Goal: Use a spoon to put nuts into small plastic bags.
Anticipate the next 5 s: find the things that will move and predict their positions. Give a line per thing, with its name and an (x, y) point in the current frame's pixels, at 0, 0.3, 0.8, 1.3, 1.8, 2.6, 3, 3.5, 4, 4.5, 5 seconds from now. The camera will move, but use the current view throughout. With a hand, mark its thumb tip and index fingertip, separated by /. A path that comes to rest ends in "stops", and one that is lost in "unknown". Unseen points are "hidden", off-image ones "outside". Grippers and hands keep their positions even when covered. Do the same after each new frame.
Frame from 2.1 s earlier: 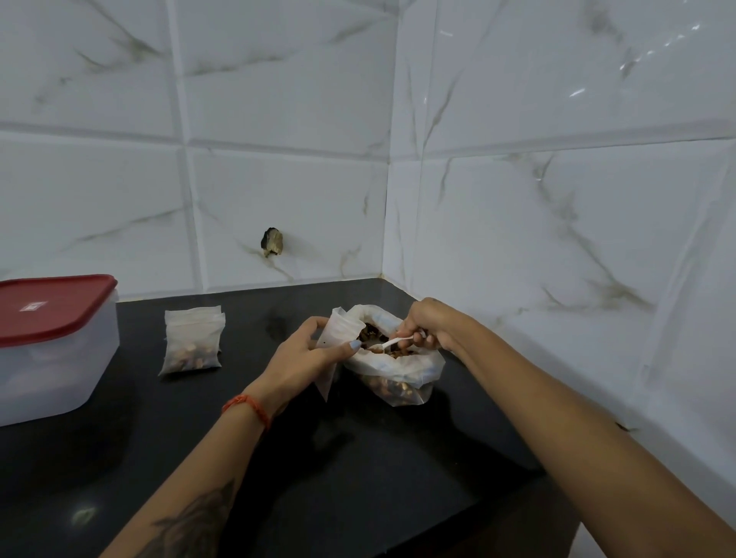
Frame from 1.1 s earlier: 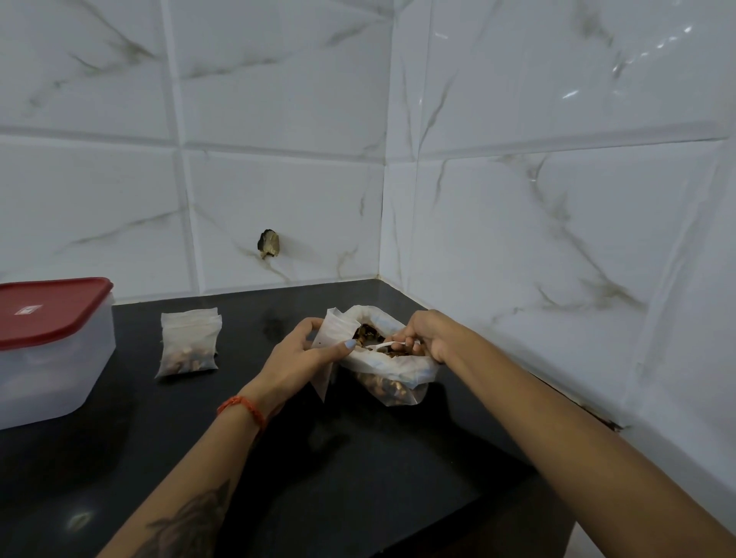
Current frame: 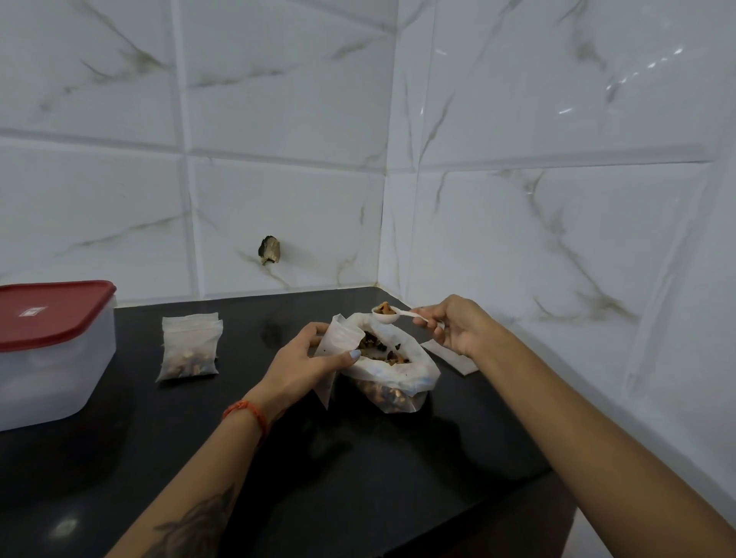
white plastic spoon: (399, 313) (364, 317) (357, 309) (377, 298) (407, 357) stops
small clear zip bag: (332, 358) (333, 354) (331, 349) (333, 342) (328, 340) (246, 356) (240, 360) (243, 361) (244, 365) (237, 365) (238, 372)
left hand: (358, 348)/(344, 329) (357, 345)/(339, 322) (354, 341)/(337, 315) (360, 346)/(336, 315) (356, 341)/(324, 313) (224, 326)/(228, 337) (222, 323)/(226, 327) (231, 332)/(235, 328) (231, 334)/(235, 334) (233, 335)/(236, 334) (237, 336)/(239, 341)
right hand: (426, 323)/(410, 318) (382, 315)/(372, 312) (375, 308)/(362, 306) (385, 306)/(387, 303) (364, 306)/(372, 305) (256, 321)/(254, 303) (248, 334)/(254, 332) (248, 334)/(246, 329) (246, 330)/(239, 336) stops

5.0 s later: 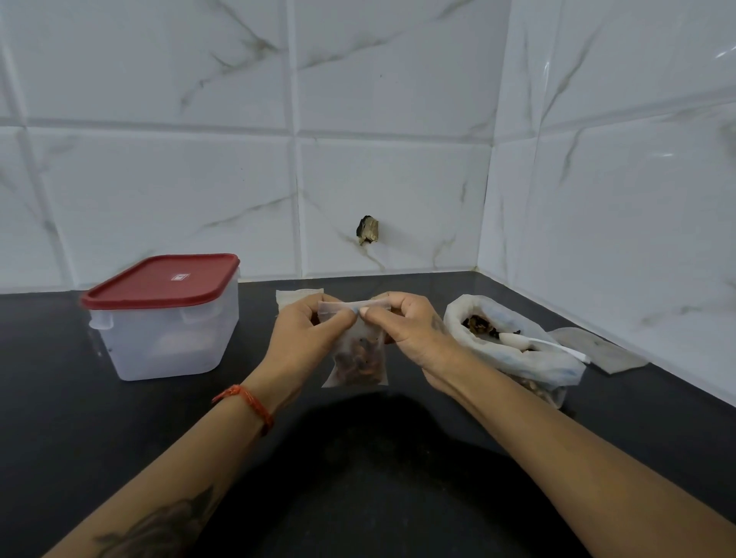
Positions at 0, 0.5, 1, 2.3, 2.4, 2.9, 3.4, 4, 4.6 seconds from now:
small clear zip bag: (355, 344) (358, 336) (351, 332) (305, 324) (304, 328) (311, 337) stops
left hand: (353, 307)/(355, 313) (342, 299)/(357, 306) (332, 294)/(346, 299) (303, 326)/(304, 306) (302, 328)/(301, 309) (332, 302)/(328, 274) (656, 283)/(625, 250) (632, 352)/(617, 326) (711, 325)/(630, 271)
right hand: (360, 307)/(353, 311) (370, 303)/(368, 308) (375, 297)/(362, 300) (311, 335)/(305, 319) (313, 335)/(309, 335) (344, 300)/(341, 267) (634, 242)/(623, 221) (610, 360)/(606, 379) (685, 340)/(662, 350)

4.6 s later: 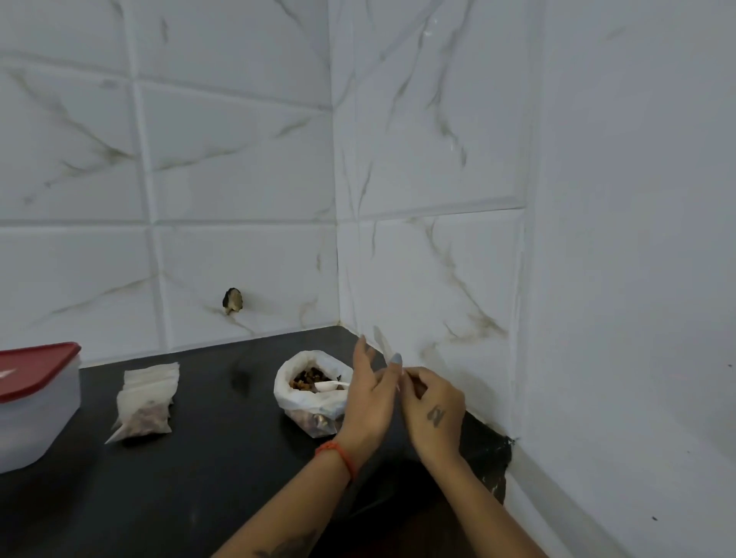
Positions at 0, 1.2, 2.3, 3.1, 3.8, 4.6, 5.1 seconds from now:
white plastic spoon: (336, 385) (336, 385) (336, 385) (336, 385) (336, 385) (344, 372) (328, 390)
small clear zip bag: hidden (225, 385) (236, 395) (247, 394) (250, 391) (275, 386) (276, 390)
left hand: (400, 358)/(369, 327) (256, 397)/(214, 335) (253, 415)/(246, 351) (258, 414)/(258, 362) (263, 411)/(253, 362) (289, 395)/(279, 356) (291, 392)/(281, 360)
right hand: (399, 368)/(391, 376) (222, 364)/(230, 360) (231, 377)/(233, 363) (259, 382)/(243, 376) (308, 342)/(303, 338) (360, 371)/(349, 367) (336, 375)/(327, 374)

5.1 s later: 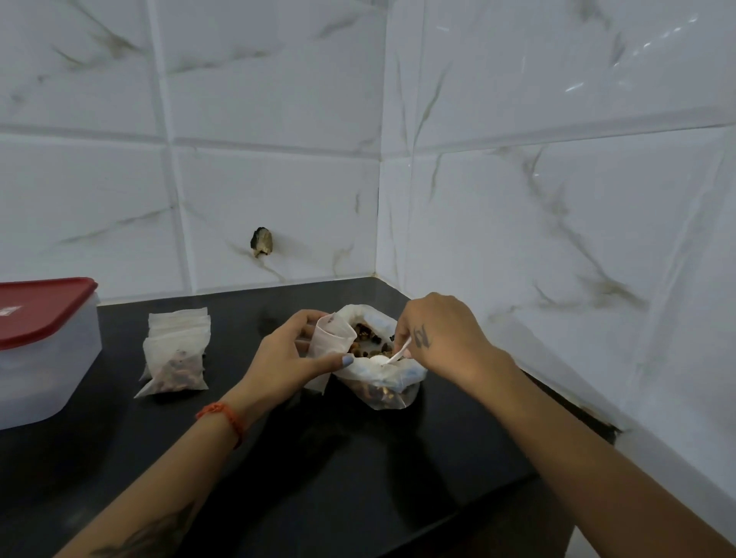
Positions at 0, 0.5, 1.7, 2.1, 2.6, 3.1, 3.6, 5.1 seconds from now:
white plastic spoon: (393, 357) (387, 324) (378, 345) (381, 347) (383, 335) (390, 323) (384, 320) (345, 322)
small clear zip bag: (327, 350) (318, 344) (320, 358) (321, 359) (314, 362) (323, 347) (327, 346) (327, 355)
right hand: (403, 339)/(390, 337) (408, 315)/(392, 318) (396, 337)/(390, 341) (400, 344)/(392, 347) (408, 337)/(397, 337) (419, 328)/(399, 326) (408, 318)/(394, 324) (360, 321)/(350, 315)

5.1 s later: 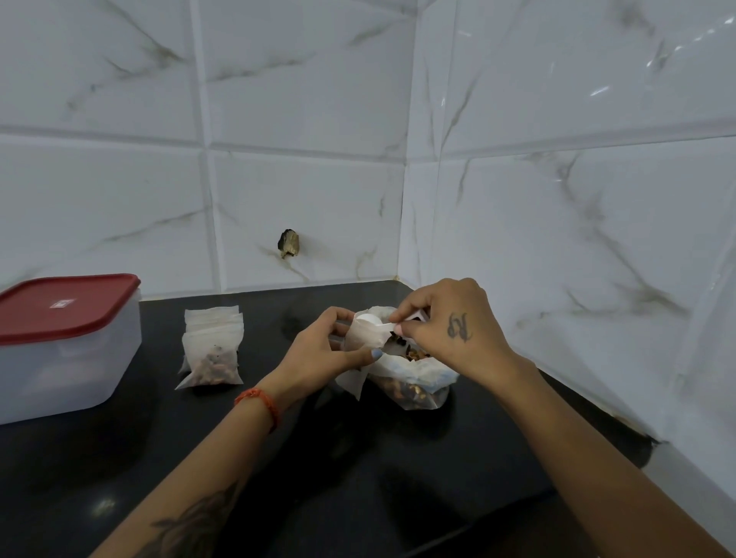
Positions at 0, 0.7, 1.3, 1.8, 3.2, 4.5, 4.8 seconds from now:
white plastic spoon: (384, 322) (428, 351) (418, 355) (418, 356) (377, 313) (428, 355) (424, 353)
left hand: (385, 355)/(364, 321) (374, 344)/(360, 325) (377, 344)/(361, 329) (380, 346)/(366, 329) (377, 348)/(362, 323) (385, 358)/(364, 332) (379, 358)/(367, 333)
right hand: (394, 322)/(384, 316) (443, 341)/(426, 342) (431, 348)/(421, 351) (429, 355)/(422, 353) (395, 318)/(384, 311) (435, 337)/(425, 346) (439, 345)/(433, 348)

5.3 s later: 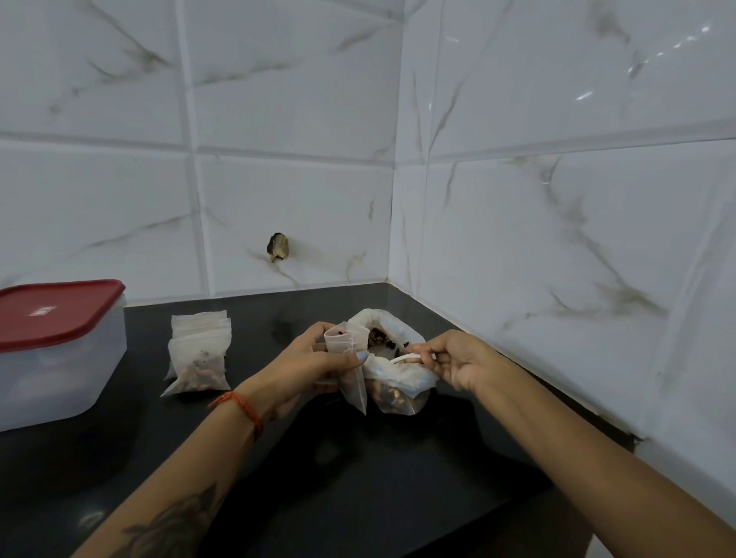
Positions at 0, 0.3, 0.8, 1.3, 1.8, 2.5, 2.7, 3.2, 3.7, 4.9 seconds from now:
white plastic spoon: (403, 358) (402, 358) (407, 353) (415, 326) (394, 317) (371, 324) (374, 318) (374, 337) (370, 338) hidden
small clear zip bag: (348, 366) (349, 365) (349, 368) (350, 369) (352, 368) (351, 372) (352, 373) (349, 376) (349, 377) (295, 365)
left hand: (366, 358)/(355, 337) (367, 357)/(357, 336) (364, 360)/(356, 336) (370, 363)/(359, 338) (372, 361)/(356, 335) (378, 366)/(357, 337) (378, 367)/(357, 338) (375, 372)/(357, 338) (375, 371)/(356, 339) (283, 328)/(290, 332)
right hand: (419, 357)/(408, 352) (420, 361)/(409, 353) (423, 359)/(418, 352) (442, 330)/(434, 324) (416, 314)/(409, 310) (374, 314)/(361, 317) (384, 315)/(370, 316) (397, 335)/(382, 330) (399, 336)/(384, 329) (328, 335)/(323, 338)

